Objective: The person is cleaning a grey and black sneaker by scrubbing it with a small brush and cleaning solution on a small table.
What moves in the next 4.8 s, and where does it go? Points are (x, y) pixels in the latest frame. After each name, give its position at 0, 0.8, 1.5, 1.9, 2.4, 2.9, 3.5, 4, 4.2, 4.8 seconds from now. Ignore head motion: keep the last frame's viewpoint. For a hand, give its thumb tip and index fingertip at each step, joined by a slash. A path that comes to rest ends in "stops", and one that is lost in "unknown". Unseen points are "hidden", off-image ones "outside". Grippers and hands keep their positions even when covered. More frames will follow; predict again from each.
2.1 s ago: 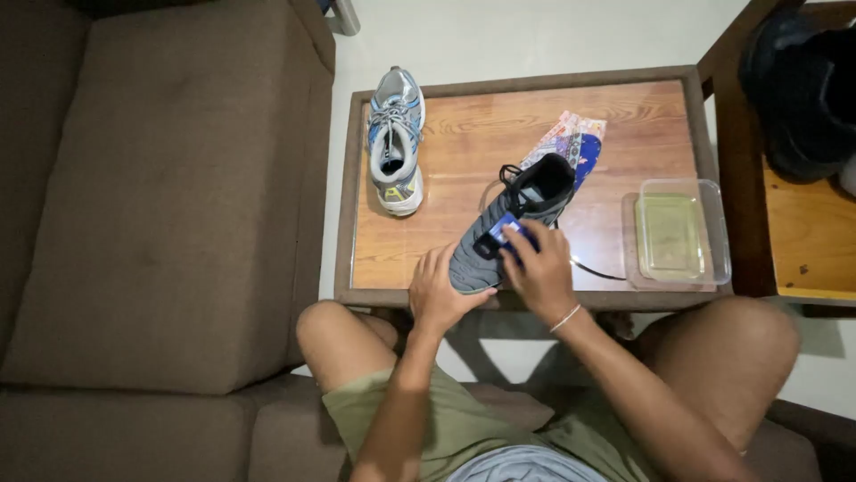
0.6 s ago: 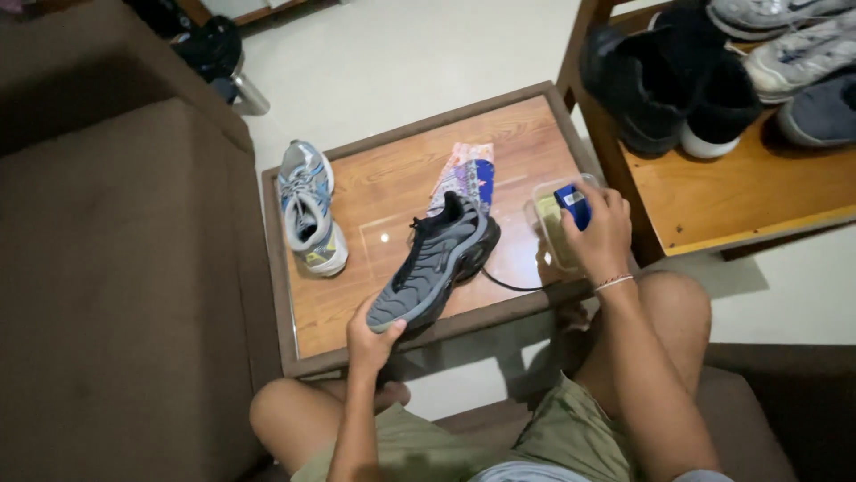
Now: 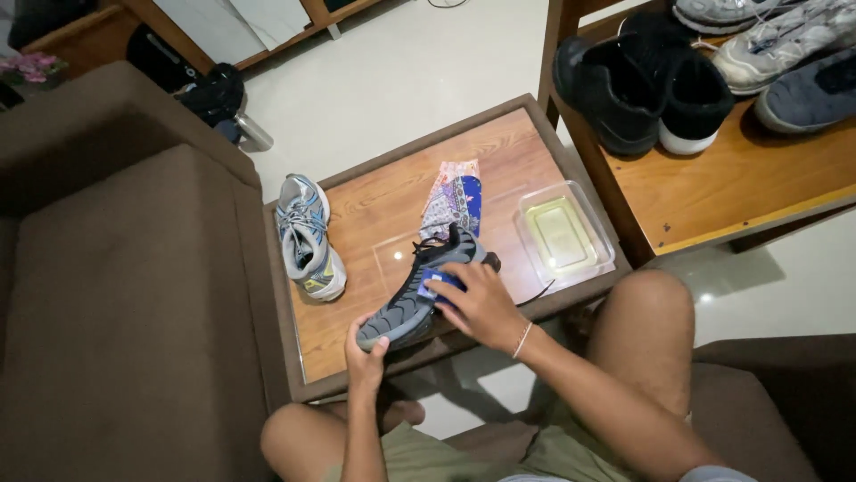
small blue brush: (439, 285) (451, 259) (419, 291) (404, 323) (413, 303) (459, 244) (543, 208) (485, 239) (411, 310) (417, 299)
left hand: (389, 338)/(374, 314) (393, 338)/(377, 314) (399, 345)/(378, 322) (407, 345)/(380, 319) (406, 343)/(380, 319) (402, 342)/(379, 322) (397, 342)/(379, 324) (401, 342)/(381, 322) stops
right hand: (439, 303)/(428, 283) (443, 278)/(440, 263) (419, 309)/(410, 297) (406, 340)/(394, 329) (419, 322)/(407, 309) (455, 259)/(450, 245) (536, 218)/(545, 188) (479, 242)/(479, 220) (413, 329)/(399, 315) (420, 316)/(407, 301)

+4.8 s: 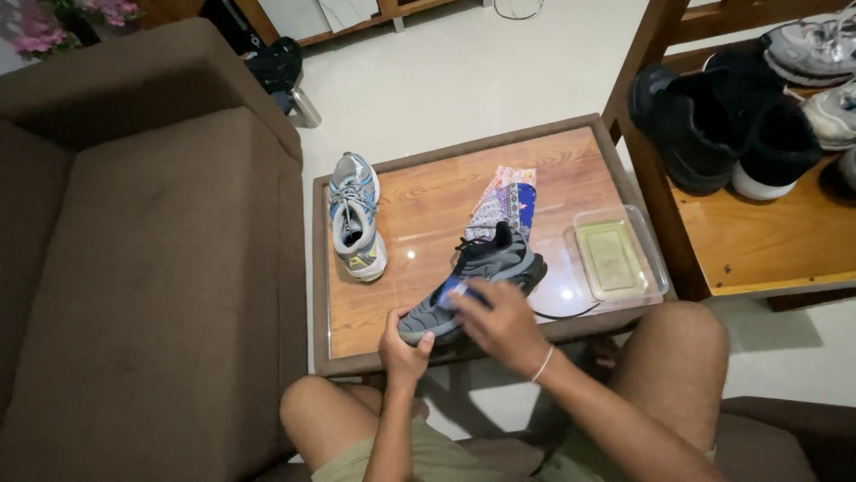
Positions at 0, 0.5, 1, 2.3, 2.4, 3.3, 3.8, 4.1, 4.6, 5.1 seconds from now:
small blue brush: (460, 296) (489, 278) (524, 248) (463, 300) (453, 307) (451, 313) (600, 232) (567, 228) (535, 250) (492, 266)
right hand: (460, 314)/(450, 296) (482, 295)/(473, 275) (519, 260)/(514, 235) (463, 321)/(450, 301) (453, 325)/(441, 313) (447, 329)/(443, 313) (598, 246)/(606, 219) (561, 240)/(565, 214) (530, 255)/(529, 235) (494, 281)/(480, 264)

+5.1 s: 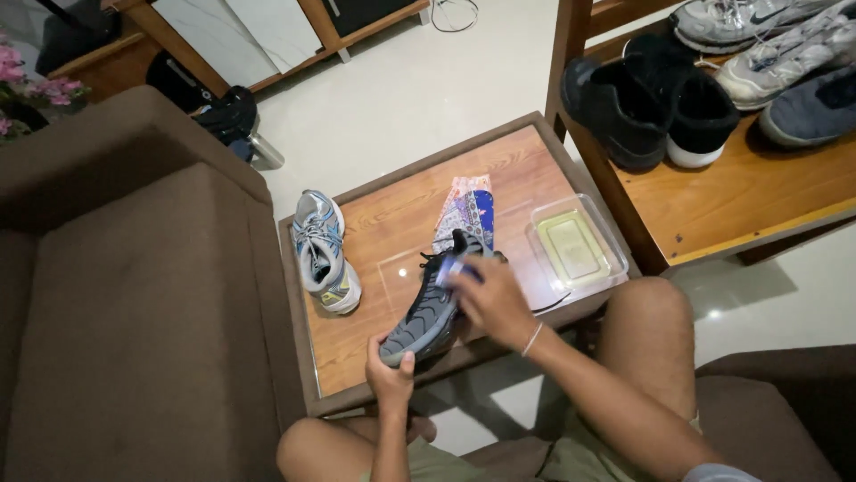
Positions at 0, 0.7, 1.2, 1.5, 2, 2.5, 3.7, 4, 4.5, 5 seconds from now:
grey and black sneaker: (436, 301) (463, 292) (457, 288) (449, 292) (440, 299) (441, 301) (437, 302) (448, 292) stops
small blue brush: (457, 273) (411, 347) (418, 325) (558, 228) (453, 297) (490, 254) (467, 267) (424, 333) (422, 330) (428, 319)
left hand: (410, 351)/(392, 337) (437, 359)/(402, 330) (432, 354)/(400, 329) (417, 343)/(397, 326) (412, 349)/(394, 330) (414, 351)/(396, 330) (414, 347)/(395, 331) (413, 350)/(401, 335) stops
right hand: (462, 287)/(445, 274) (416, 362)/(410, 353) (427, 339)/(418, 330) (553, 239)/(558, 211) (452, 313)/(442, 296) (485, 261)/(479, 243) (463, 286)/(450, 269) (432, 349)/(411, 338) (420, 347)/(408, 334) (432, 333)/(417, 322)

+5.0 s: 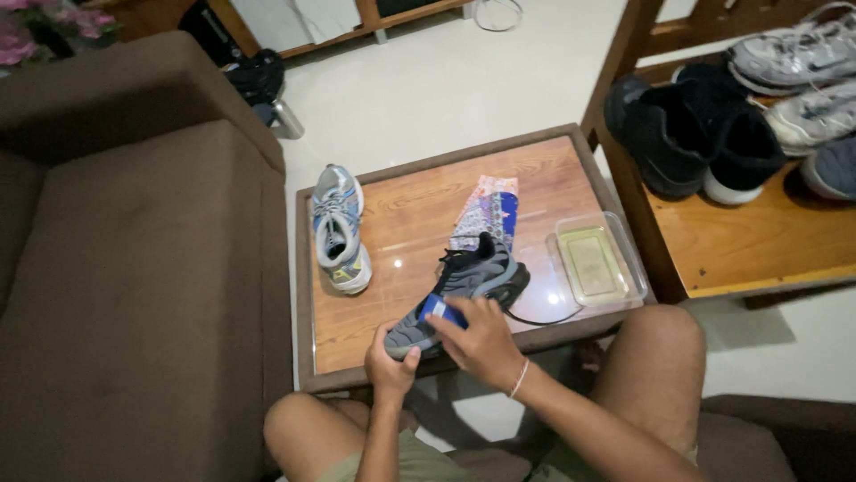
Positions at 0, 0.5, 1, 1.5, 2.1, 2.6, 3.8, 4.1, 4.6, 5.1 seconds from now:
grey and black sneaker: (460, 291) (458, 301) (451, 301) (448, 300) (463, 296) (465, 293) (462, 298) (460, 297) (452, 302) (449, 305)
small blue brush: (440, 313) (593, 241) (514, 257) (500, 261) (440, 331) (430, 329) (590, 233) (558, 232) (471, 278) (474, 272)
right hand: (442, 328)/(429, 314) (590, 250)/(600, 227) (506, 263)/(508, 240) (490, 276)/(491, 254) (435, 346)/(429, 331) (426, 347)/(421, 330) (590, 245)/(595, 219) (554, 241)/(557, 217) (471, 298)/(462, 284) (470, 289)/(468, 277)

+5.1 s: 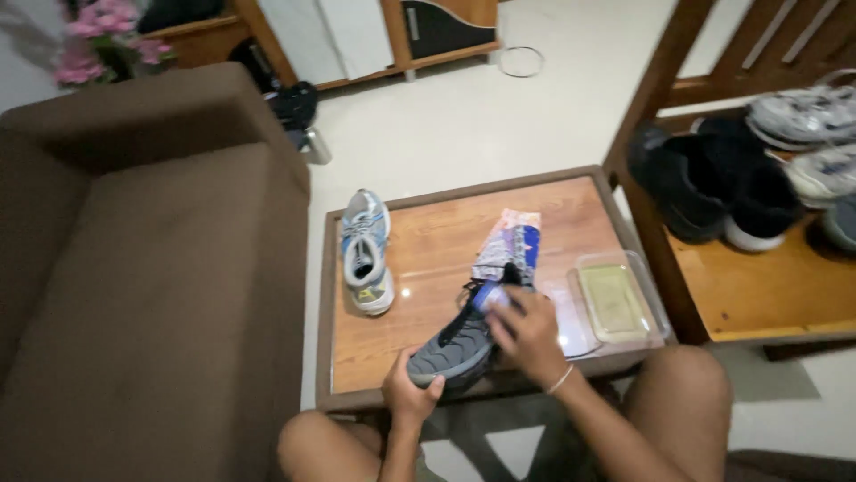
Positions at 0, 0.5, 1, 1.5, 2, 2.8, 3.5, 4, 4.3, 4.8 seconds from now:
grey and black sneaker: (467, 332) (468, 330) (469, 332) (482, 318) (476, 326) (485, 323) (469, 333) (472, 328) (464, 331) (474, 333)
small blue brush: (496, 300) (512, 308) (520, 287) (457, 347) (473, 330) (455, 347) (506, 291) (544, 275) (525, 286) (603, 262)
right hand: (492, 316)/(490, 304) (503, 320)/(504, 300) (515, 297)/(516, 283) (458, 365)/(447, 349) (472, 348)/(468, 334) (450, 362)/(446, 351) (500, 308)/(503, 295) (538, 280)/(540, 258) (515, 305)/(508, 278) (597, 271)/(606, 245)

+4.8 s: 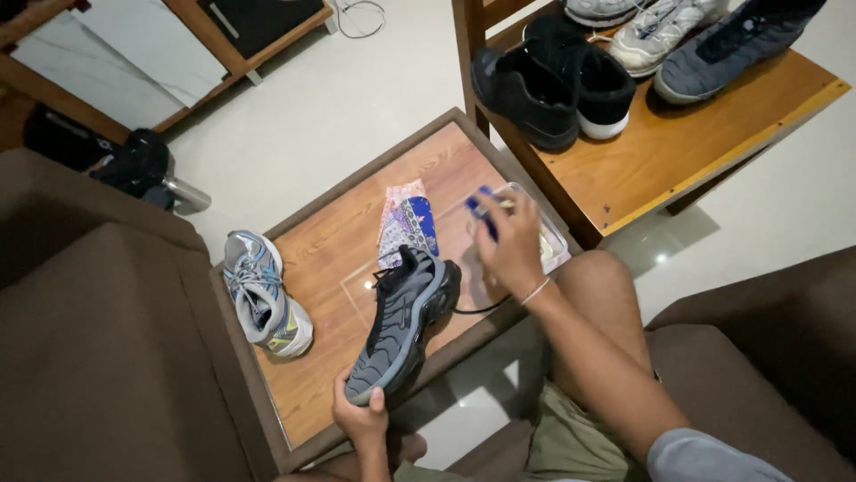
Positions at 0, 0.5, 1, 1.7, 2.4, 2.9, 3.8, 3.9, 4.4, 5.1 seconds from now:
small blue brush: (481, 210) (459, 223) (379, 342) (391, 301) (395, 317) (378, 354) (422, 268) (417, 285) (435, 273) (399, 287)
left hand: (374, 382)/(355, 369) (373, 383)/(353, 369) (377, 383)/(358, 367) (391, 386)/(361, 366) (380, 378)/(359, 362) stops
right hand: (480, 221)/(477, 193) (456, 237)/(446, 214) (378, 362)/(371, 348) (388, 323)/(384, 315) (398, 334)/(382, 322) (378, 369)/(367, 361) (423, 283)/(415, 260) (420, 305)/(402, 281) (433, 281)/(426, 257) (402, 305)/(395, 292)

